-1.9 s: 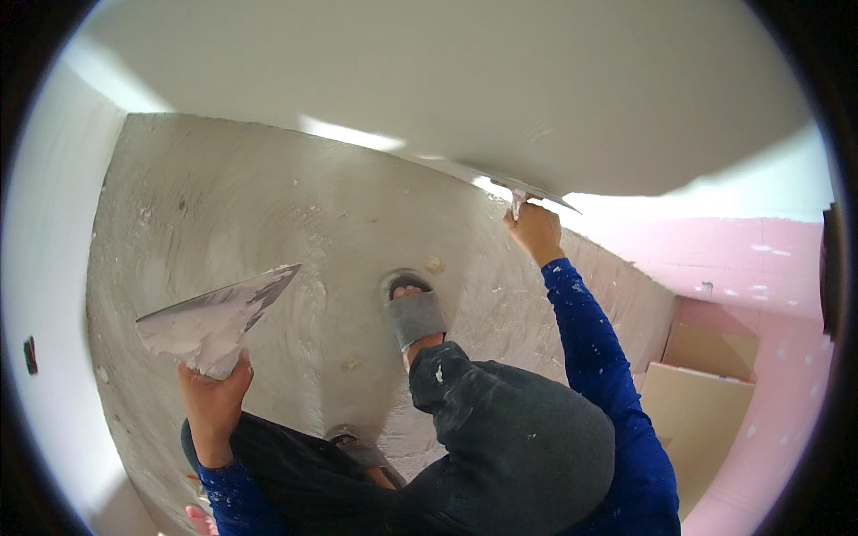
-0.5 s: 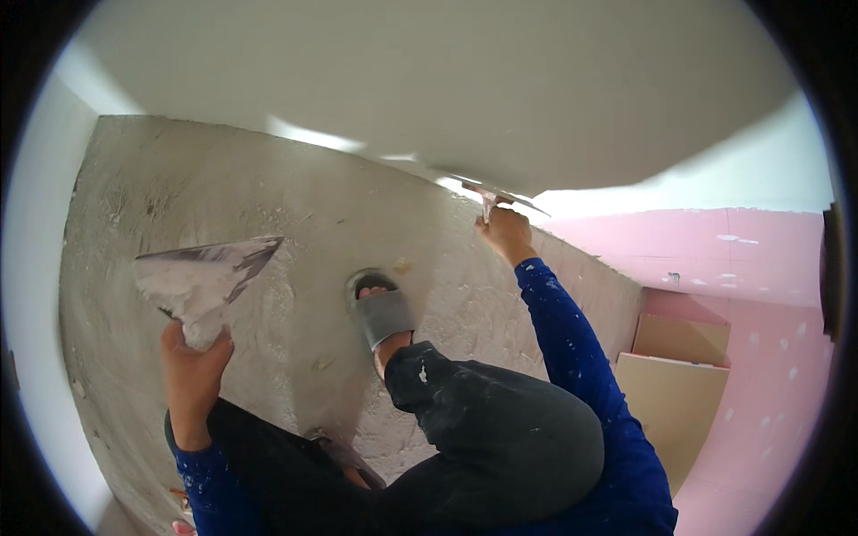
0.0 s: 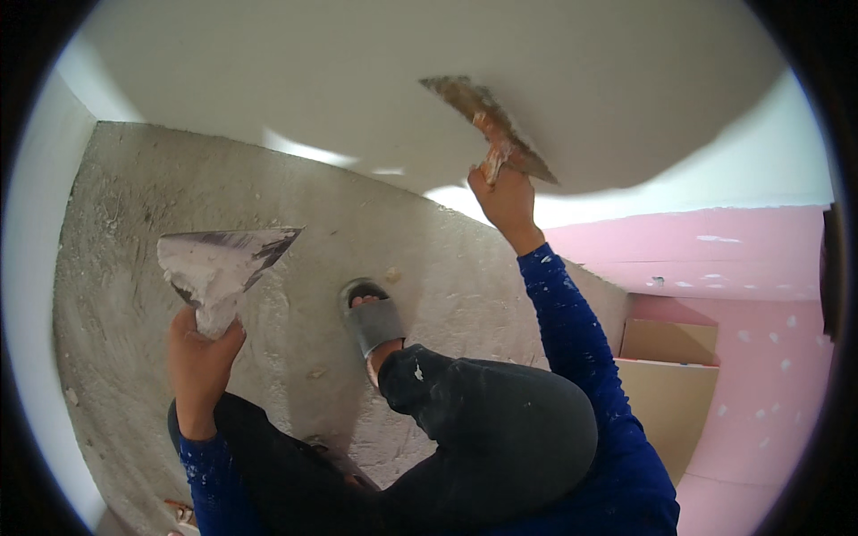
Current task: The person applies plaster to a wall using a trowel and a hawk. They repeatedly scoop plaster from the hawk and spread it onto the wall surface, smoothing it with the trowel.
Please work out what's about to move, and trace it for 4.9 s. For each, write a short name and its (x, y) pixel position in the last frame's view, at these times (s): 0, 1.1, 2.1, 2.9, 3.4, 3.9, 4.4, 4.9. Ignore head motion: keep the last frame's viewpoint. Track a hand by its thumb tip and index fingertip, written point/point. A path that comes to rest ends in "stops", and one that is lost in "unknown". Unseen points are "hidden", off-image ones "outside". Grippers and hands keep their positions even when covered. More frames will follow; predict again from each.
rectangular trowel with orange handle: (491, 129) (473, 207) (546, 189) (486, 218) (485, 203) (560, 119) (547, 176) (515, 216)
wide triangular putty knife: (223, 265) (322, 213) (330, 225) (274, 244) (281, 245) (314, 230) (324, 228) (288, 241)
left hand: (234, 320)/(225, 306) (369, 284)/(352, 268) (358, 285)/(345, 271) (319, 304)/(304, 290) (316, 299)/(300, 289) (338, 294)/(326, 290) (348, 293)/(337, 291) (319, 296)/(303, 284)
right hand: (474, 172)/(487, 180) (475, 242)/(482, 234) (540, 223)/(547, 230) (489, 246)/(497, 248) (485, 230)/(491, 231) (541, 169)/(542, 187) (539, 223)/(541, 216) (515, 243)/(521, 245)

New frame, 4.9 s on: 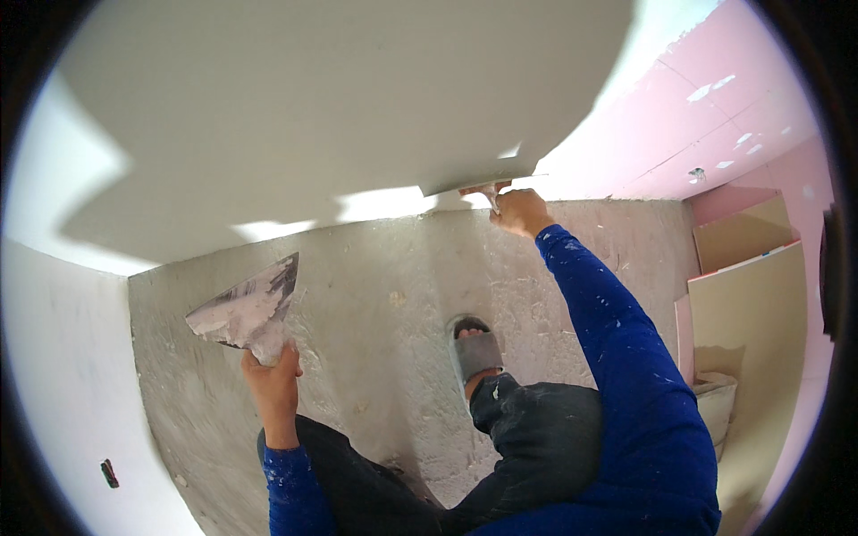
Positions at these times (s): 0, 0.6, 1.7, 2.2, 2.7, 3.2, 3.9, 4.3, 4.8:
rectangular trowel with orange handle: (485, 188) (403, 113) outside (459, 169) (475, 176) (355, 34) (496, 103) (463, 207) (458, 192)
wide triangular putty knife: (255, 311) (262, 294) (253, 280) (255, 279) (228, 307) (239, 289) (254, 273) (146, 220) (44, 319)
left hand: (290, 341)/(280, 336) (295, 335)/(290, 333) (285, 323)/(279, 314) (293, 320)/(284, 312) (267, 346)/(261, 337) (273, 333)/(265, 324) (297, 320)/(295, 312) (220, 250)/(210, 242) (183, 413)/(151, 387)
right hand: (496, 214)/(508, 212) (417, 162)/(439, 167) (394, 69)/(404, 92) (475, 206)/(491, 199) (479, 201)/(496, 199) (358, 103)/(379, 97) (491, 203)/(515, 217) (480, 248)/(480, 226) (480, 224)/(482, 214)

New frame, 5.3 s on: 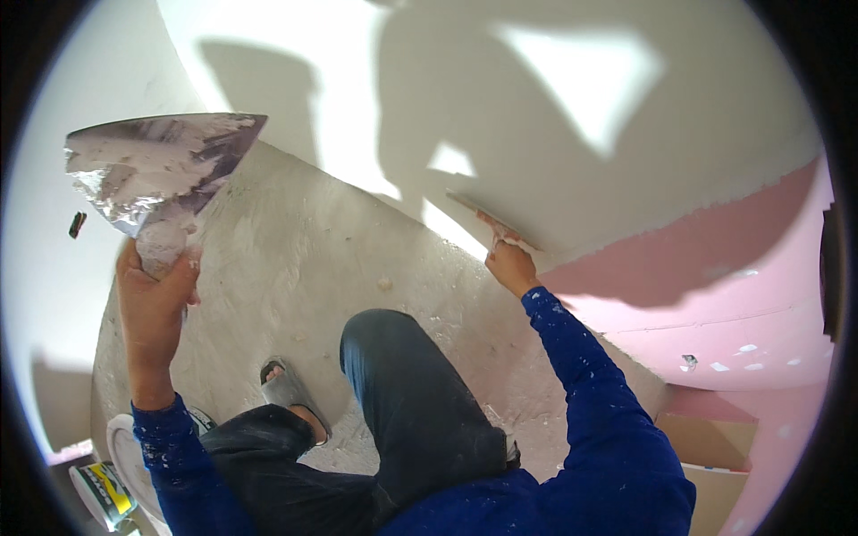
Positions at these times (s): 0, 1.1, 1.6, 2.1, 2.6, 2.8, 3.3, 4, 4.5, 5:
rectangular trowel with orange handle: (493, 222) (544, 98) (613, 140) (505, 236) (499, 110) (551, 63) (418, 171) (333, 220) (331, 232) (326, 239)
wide triangular putty knife: (158, 169) (175, 129) (185, 127) (164, 167) (192, 146) (203, 141) (204, 148) (262, 238) (280, 232) (268, 236)
left hand: (193, 252)/(182, 230) (195, 221)/(191, 201) (199, 215)/(193, 193) (183, 258)/(173, 225) (199, 232)/(191, 192) (205, 230)/(203, 194) (199, 233)/(198, 204) (303, 273)/(296, 267) outside outside
right hand: (491, 255)/(499, 255) (491, 135)/(494, 152) (565, 177)/(565, 194) (502, 269)/(511, 268) (471, 156)/(484, 156) (508, 109)/(524, 127) (370, 231)/(374, 240) (317, 287)/(293, 276) (314, 281)/(299, 269) (312, 288)/(295, 278)

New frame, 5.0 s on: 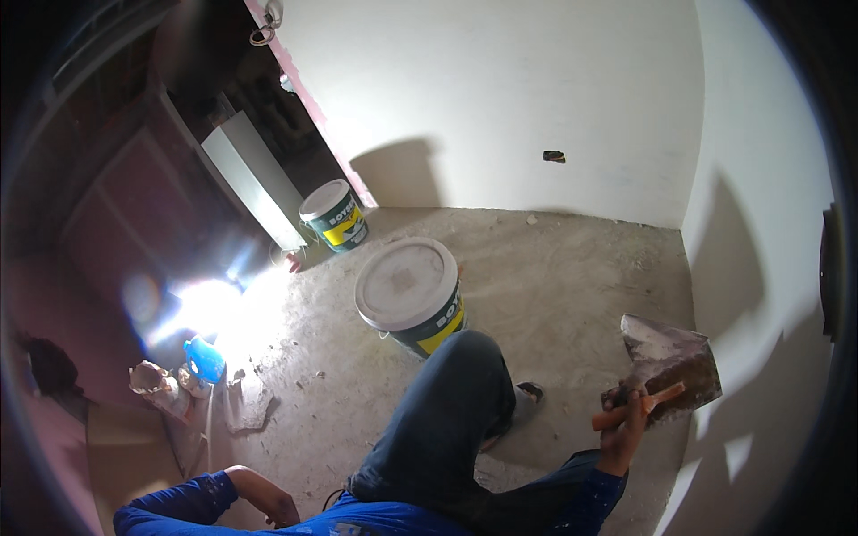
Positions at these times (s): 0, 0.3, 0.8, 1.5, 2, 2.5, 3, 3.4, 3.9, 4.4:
wide triangular putty knife: (656, 344) (646, 348) (648, 346) (644, 347) (633, 345) (643, 346) (638, 345) (642, 345) (645, 348) (633, 351)
left hand: (279, 521)/outside (298, 515)/(312, 522) (302, 506)/(313, 512) (304, 494)/(313, 501) (312, 485)/(320, 491) (306, 511)/(316, 518) (305, 499)/(314, 504) (314, 475)/(322, 480) (323, 456)/(330, 460) (355, 315)/(360, 310)

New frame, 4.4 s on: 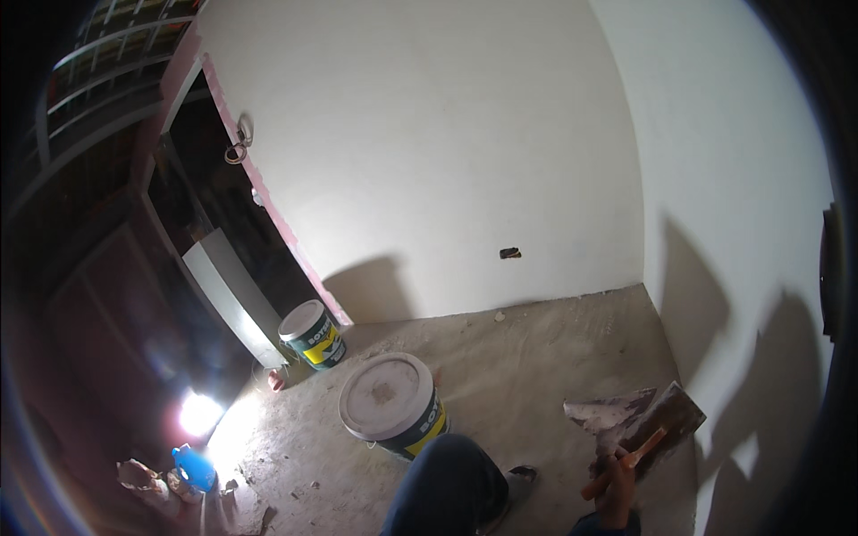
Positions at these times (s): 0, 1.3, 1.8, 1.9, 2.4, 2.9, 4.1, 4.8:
rectangular trowel with orange handle: (654, 433) (656, 435) (655, 430) (655, 429) (654, 434) (668, 438) (711, 380) (772, 457)
wide triangular putty knife: (607, 415) (600, 417) (597, 413) (597, 411) (593, 412) (627, 403) (669, 375) (690, 387)
left hand: (337, 429)/(341, 424) (340, 367)/(336, 364) (339, 367)/(336, 366) (339, 366)/(336, 365) (331, 388)/(328, 387) (601, 456)/(599, 436) (631, 416)/(638, 399) (645, 430)/(656, 412)
right hand: (613, 456)/(608, 448) (614, 452)/(601, 459) (610, 449)/(602, 447) (609, 450)/(602, 446) (601, 462)/(599, 452) (620, 451)/(610, 437) (664, 421)/(650, 445) (714, 489)/(705, 509)

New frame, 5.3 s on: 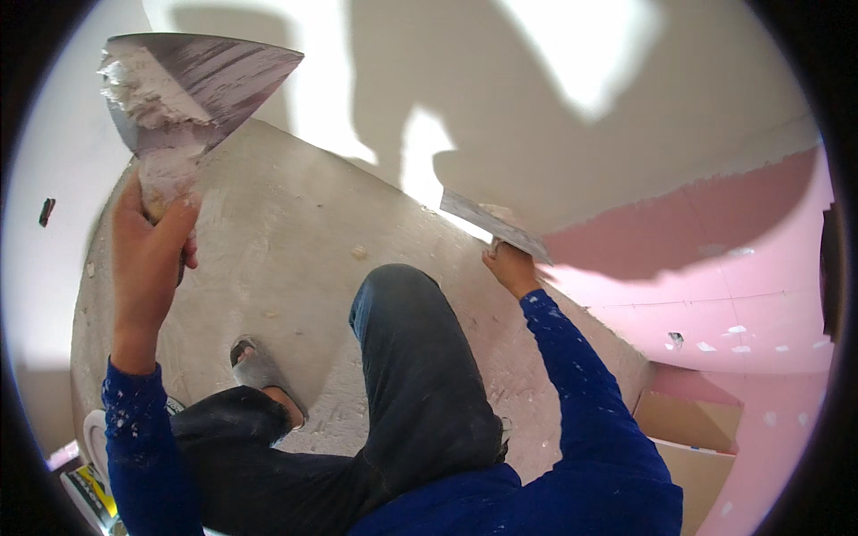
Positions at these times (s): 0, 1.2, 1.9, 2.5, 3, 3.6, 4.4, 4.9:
rectangular trowel with orange handle: (495, 225) (515, 188) (638, 98) (465, 213) (473, 201) (623, 76) (462, 210) (496, 122)
wide triangular putty knife: (186, 91) (187, 108) (189, 107) (178, 144) (179, 137) (168, 167) (157, 145) (193, 96)
left hand: (192, 191)/(188, 171) (193, 205)/(177, 175) (190, 188)/(173, 146) (180, 221)/(165, 193) (172, 221)/(143, 188) (180, 217)/(153, 189) (136, 263)/(139, 269) (170, 215)/(157, 194)
right hand: (485, 249)/(499, 251) (498, 221)/(509, 227) (599, 166)/(606, 176) (460, 242)/(473, 239) (463, 229)/(476, 231) (583, 117)/(585, 132) (460, 240)/(467, 237) (468, 160)/(480, 175)

